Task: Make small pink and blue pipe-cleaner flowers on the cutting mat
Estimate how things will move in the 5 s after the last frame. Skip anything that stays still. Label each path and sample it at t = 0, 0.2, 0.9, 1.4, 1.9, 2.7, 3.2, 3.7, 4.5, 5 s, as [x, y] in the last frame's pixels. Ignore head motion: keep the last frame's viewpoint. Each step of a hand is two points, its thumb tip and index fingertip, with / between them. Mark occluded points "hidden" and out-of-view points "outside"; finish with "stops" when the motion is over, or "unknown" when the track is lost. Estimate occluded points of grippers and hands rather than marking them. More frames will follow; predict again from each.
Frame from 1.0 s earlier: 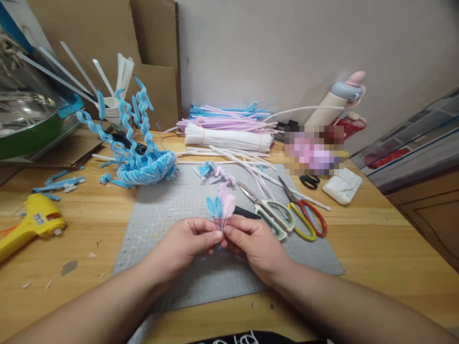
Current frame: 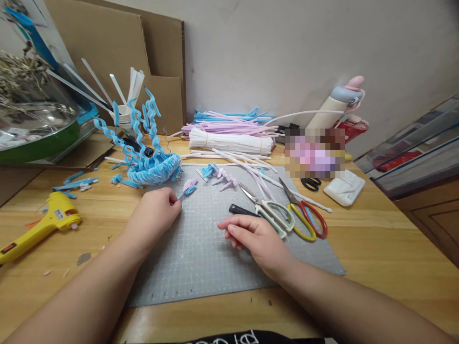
pink pipe-cleaner flower: [229, 181] [229, 181] [229, 181] [230, 178] [218, 211] [221, 227] [213, 226] [219, 214] [215, 215] [215, 215]
left hand: [177, 202]/[176, 208] [184, 200]/[177, 209] [203, 215]/[209, 217] [204, 217]/[210, 218] [218, 214]/[217, 206] [223, 226]/[220, 224] [214, 220]/[216, 225] [219, 226]/[218, 202] [211, 219]/[217, 216] [211, 219]/[217, 216]
right hand: [227, 228]/[218, 229] [228, 227]/[219, 229] [239, 183]/[238, 185] [233, 182]/[229, 175] [218, 217]/[220, 207] [220, 227]/[226, 227] [222, 221]/[227, 225] [229, 209]/[235, 214] [218, 224]/[224, 228] [218, 225]/[223, 228]

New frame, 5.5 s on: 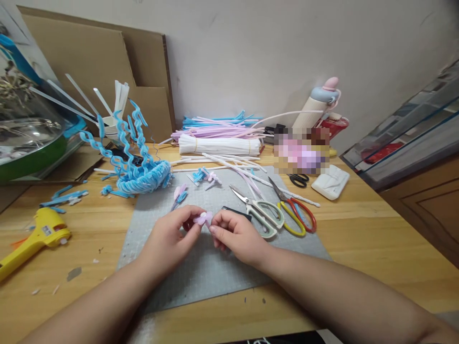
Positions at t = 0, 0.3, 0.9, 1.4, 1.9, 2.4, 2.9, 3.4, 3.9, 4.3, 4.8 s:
pink pipe-cleaner flower: [204, 220] [205, 218] [205, 219] [196, 211] [190, 204] [195, 206] [189, 207] stops
black lighter: [237, 213] [237, 213] [237, 213] [234, 214] [226, 204] [252, 184] [250, 184] stops
white and pale green scissors: [258, 211] [258, 211] [258, 211] [258, 211] [258, 211] [258, 211] [250, 191] [242, 217] [235, 259] stops
left hand: [201, 223]/[207, 220] [203, 222]/[207, 221] [202, 221]/[207, 217] [196, 213]/[196, 214] [193, 208]/[189, 215] [195, 210]/[190, 215] [194, 211]/[192, 202] [196, 210]/[191, 206] [189, 208]/[184, 204] [190, 206]/[188, 203] [191, 208]/[189, 207]
right hand: [208, 230]/[214, 231] [208, 231]/[214, 233] [208, 230]/[213, 232] [237, 213]/[241, 211] [229, 211]/[229, 206] [255, 214]/[264, 207] [250, 204]/[251, 192] [240, 229]/[232, 220] [216, 285]/[234, 271] [230, 267]/[230, 281] [230, 264]/[229, 280]

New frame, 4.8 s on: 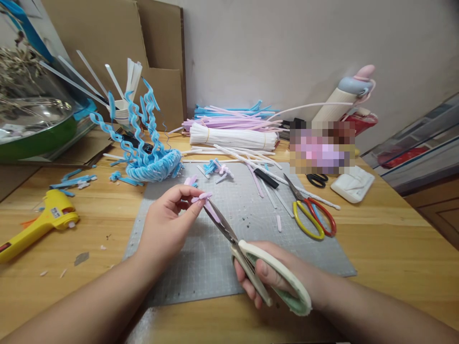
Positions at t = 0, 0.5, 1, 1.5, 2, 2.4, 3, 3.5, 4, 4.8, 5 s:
pink pipe-cleaner flower: [203, 198] [201, 197] [200, 197] [200, 199] [206, 197] [204, 196] [202, 198] [201, 199] [227, 240] [228, 245] [222, 236]
white and pale green scissors: [252, 259] [252, 259] [250, 258] [247, 238] [254, 218] [255, 220] [254, 222] [264, 213] [258, 225] stops
left hand: [205, 200]/[202, 198] [204, 198]/[200, 196] [202, 198]/[197, 197] [198, 193]/[199, 192] [205, 198]/[210, 194] [206, 196]/[209, 190] [200, 201]/[206, 186] [199, 198]/[202, 183] [228, 230]/[230, 230] [233, 254]/[229, 248] [227, 244]/[225, 242]
right hand: [254, 265]/[245, 281] [255, 261]/[244, 277] [248, 259]/[245, 277] [240, 249]/[254, 247] [248, 225]/[259, 221] [246, 228]/[259, 223] [244, 231]/[258, 227] [259, 220]/[268, 220] [247, 247]/[235, 229] [237, 245]/[236, 253] [237, 236]/[235, 242]

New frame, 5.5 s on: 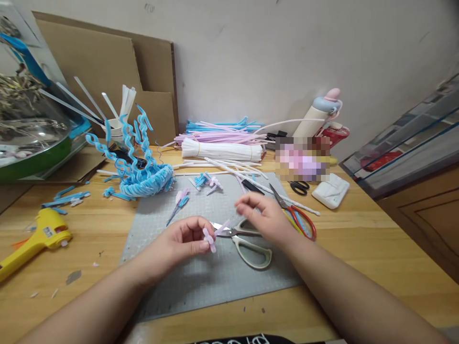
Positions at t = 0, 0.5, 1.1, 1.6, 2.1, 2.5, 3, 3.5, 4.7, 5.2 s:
pink pipe-cleaner flower: [210, 238] [204, 221] [215, 234] [215, 229] [203, 216] [209, 225] [212, 230] [212, 228] stops
black lighter: [252, 187] [259, 183] [239, 220] [239, 220] [234, 220] [233, 231] [233, 232] [233, 232] [232, 229] [232, 225]
left hand: [214, 244]/[212, 240] [209, 224]/[205, 220] [212, 238]/[217, 226] [214, 234]/[213, 224] [205, 219]/[201, 213] [211, 226]/[206, 221] [213, 232]/[208, 228] stops
right hand: [238, 205]/[236, 210] [257, 189]/[253, 179] [227, 219]/[229, 221] [229, 220]/[230, 220] [236, 209]/[226, 223] [220, 237]/[227, 232] [223, 236]/[228, 233] [223, 233]/[228, 231] [222, 232]/[227, 230] [224, 229]/[231, 228]

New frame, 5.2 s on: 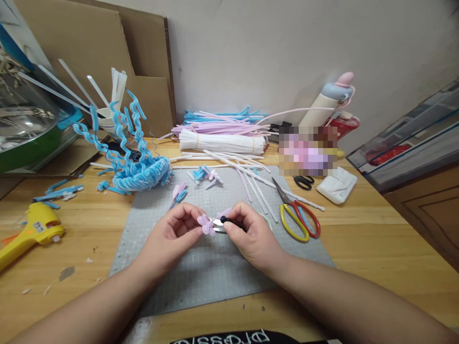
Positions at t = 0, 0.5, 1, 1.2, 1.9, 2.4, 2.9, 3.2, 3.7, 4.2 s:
pink pipe-cleaner flower: [207, 225] [205, 223] [206, 224] [204, 223] [218, 228] [202, 223] [202, 222] [203, 226] stops
black lighter: [232, 223] [233, 218] [230, 222] [228, 223] [238, 224] [233, 224] [230, 231] stops
left hand: [209, 227]/[201, 224] [207, 224]/[198, 222] [208, 226]/[200, 223] [206, 225]/[199, 217] [204, 235]/[206, 228] [205, 228]/[200, 219] [200, 231]/[200, 222] [200, 233]/[202, 225] [202, 234]/[199, 227] [205, 232]/[200, 227]
right hand: [222, 226]/[230, 225] [227, 219]/[235, 221] [223, 225]/[231, 224] [221, 228]/[230, 227] [222, 222]/[226, 224] [230, 206]/[223, 221] [215, 234]/[226, 231] stops

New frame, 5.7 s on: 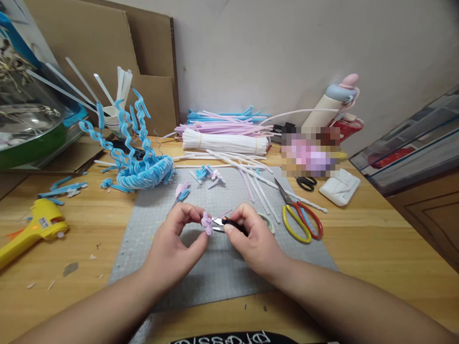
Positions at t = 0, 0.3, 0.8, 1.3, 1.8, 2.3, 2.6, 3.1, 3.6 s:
pink pipe-cleaner flower: [207, 223] [206, 223] [203, 218] [211, 229] [216, 226] [210, 221] [208, 221] [213, 228] [213, 229]
left hand: [205, 229]/[199, 222] [206, 228]/[199, 221] [209, 221]/[198, 211] [210, 233]/[216, 224] [218, 231]/[212, 216] [208, 219]/[203, 218] [208, 217]/[203, 217] [214, 226]/[209, 228] [215, 226]/[210, 228]
right hand: [224, 227]/[231, 225] [229, 222]/[236, 221] [225, 219]/[238, 219] [217, 228]/[220, 227] [222, 222]/[232, 228] [225, 216]/[225, 225] [223, 221]/[234, 220] [225, 231]/[236, 227] [226, 234]/[233, 230]

